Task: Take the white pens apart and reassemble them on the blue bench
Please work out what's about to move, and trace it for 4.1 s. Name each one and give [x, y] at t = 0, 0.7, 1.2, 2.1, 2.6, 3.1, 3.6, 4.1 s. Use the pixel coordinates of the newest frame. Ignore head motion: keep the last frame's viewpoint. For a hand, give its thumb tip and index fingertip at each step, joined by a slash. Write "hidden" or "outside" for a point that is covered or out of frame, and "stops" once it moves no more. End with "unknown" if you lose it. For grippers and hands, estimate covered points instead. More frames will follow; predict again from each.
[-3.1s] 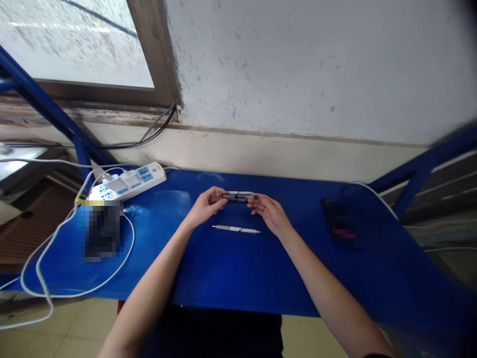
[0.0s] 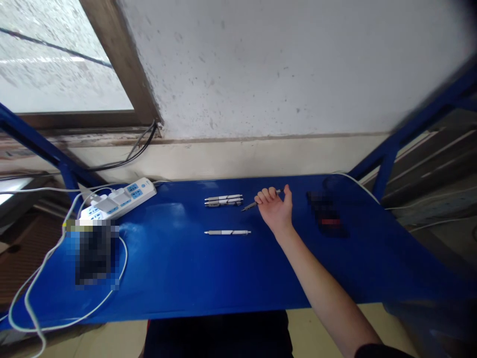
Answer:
dark grey pen: [256, 203] [231, 208] [228, 210] stops
white pen (main barrel): [230, 232] [230, 232] [230, 232] [230, 232] [226, 219] stops
right hand: [286, 183]/[276, 200] [240, 201]/[238, 204] [240, 209]/[236, 209] [237, 207]/[232, 206] [230, 219]/[228, 221] stops

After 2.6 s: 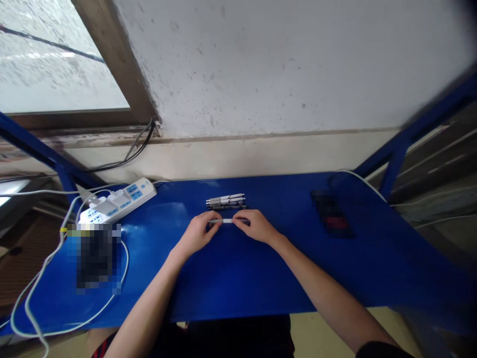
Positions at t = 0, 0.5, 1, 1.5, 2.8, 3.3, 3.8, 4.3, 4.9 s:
white pen (main barrel): [229, 221] [227, 222] [227, 221] [228, 222] [237, 220] [242, 216] [249, 203] [247, 209] [242, 215]
white pen grip section: hidden hidden hidden hidden [212, 217] [197, 209] [208, 209] [206, 210] [210, 212]
left hand: [220, 222]/[222, 223] [220, 222]/[221, 225] [220, 223]/[222, 224] [220, 222]/[221, 223] [216, 218]/[218, 217] [201, 208]/[200, 210] [208, 209]/[207, 208] [212, 216]/[210, 211] [213, 215]/[217, 209]
right hand: [233, 221]/[231, 222] [232, 224]/[230, 224] [233, 222]/[229, 221] [233, 223]/[230, 223] [234, 223]/[232, 221] [240, 217]/[238, 218] [244, 204]/[238, 203] [248, 197]/[237, 198] [238, 212]/[236, 209]

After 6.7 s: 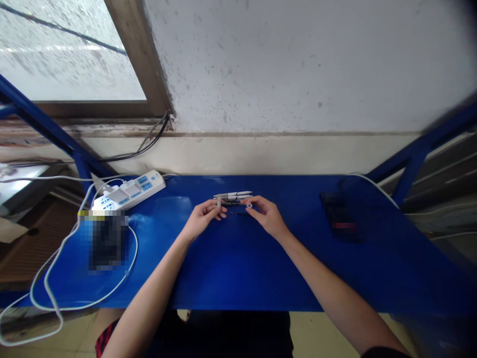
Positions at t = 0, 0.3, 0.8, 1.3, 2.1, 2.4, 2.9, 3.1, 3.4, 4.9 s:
white pen (main barrel): [250, 206] [253, 197] [262, 201] hidden hidden [263, 202] [263, 202] [263, 202] [263, 202] [257, 200]
thin pen ink refill: [242, 214] [242, 214] [242, 214] [242, 214] [239, 207] [236, 208] [236, 208] [237, 210] [236, 210] [236, 203]
left hand: [223, 208]/[225, 203] [224, 211]/[221, 209] [219, 204]/[224, 204] [217, 202]/[222, 208] [221, 206]/[224, 209] [224, 209]/[226, 208] [224, 210]/[226, 208] [225, 212]/[228, 210] [226, 213]/[229, 213] [220, 206]/[223, 203]
right hand: [247, 208]/[245, 205] [254, 201]/[251, 199] [264, 201]/[261, 200] [251, 207]/[246, 207] [246, 208]/[246, 211] [243, 211]/[243, 214] [245, 210]/[244, 213] [246, 207]/[246, 210] [251, 202]/[242, 204] [265, 198]/[262, 200]

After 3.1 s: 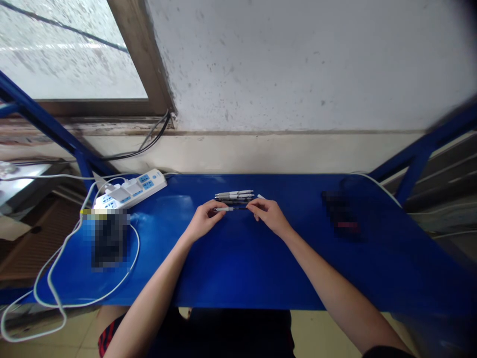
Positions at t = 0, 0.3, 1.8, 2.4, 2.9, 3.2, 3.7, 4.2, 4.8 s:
white pen (main barrel): [261, 197] [261, 197] [259, 199] [250, 207] [240, 211] stops
right hand: [248, 206]/[247, 209] [252, 201]/[244, 203] [266, 197]/[264, 198] [260, 202]/[256, 203] [256, 206]/[250, 205] stops

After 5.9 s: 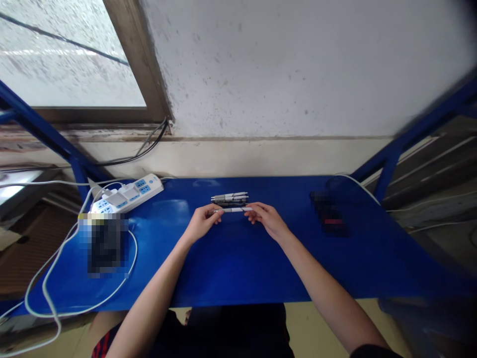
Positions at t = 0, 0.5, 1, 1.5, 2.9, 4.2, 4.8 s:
white pen (main barrel): [236, 209] [236, 208] [239, 204] [238, 206] [233, 220] [234, 225] [234, 225]
left hand: [225, 211]/[224, 214] [223, 210]/[223, 212] [222, 211]/[223, 208] [223, 211]/[222, 208] [222, 222]/[224, 221] [214, 210]/[217, 207] [219, 214]/[223, 210]
right hand: [251, 205]/[246, 207] [254, 204]/[247, 205] [263, 198]/[251, 200] [260, 201]/[252, 202] [242, 221]/[241, 222] [251, 208]/[248, 202] [248, 206]/[249, 202]

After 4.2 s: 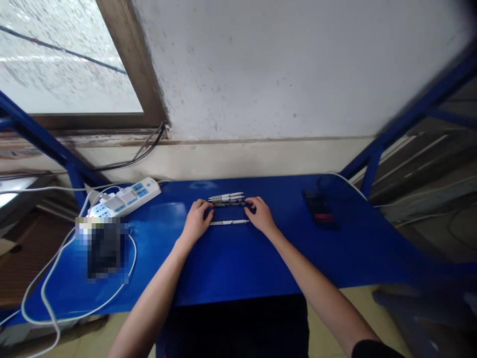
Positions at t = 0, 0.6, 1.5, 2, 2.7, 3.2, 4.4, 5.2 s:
left hand: [212, 211]/[214, 207] [216, 214]/[220, 210] [214, 212]/[219, 208] [216, 212]/[220, 208] [218, 213]/[221, 208] [220, 213]/[222, 210] [224, 215]/[225, 210] [225, 216]/[224, 216]
right hand: [247, 207]/[244, 202] [244, 205]/[245, 202] [244, 208]/[242, 209] [243, 203]/[241, 208] [243, 202]/[240, 206] [243, 204]/[240, 206] [245, 198]/[257, 213] [244, 200]/[256, 213]

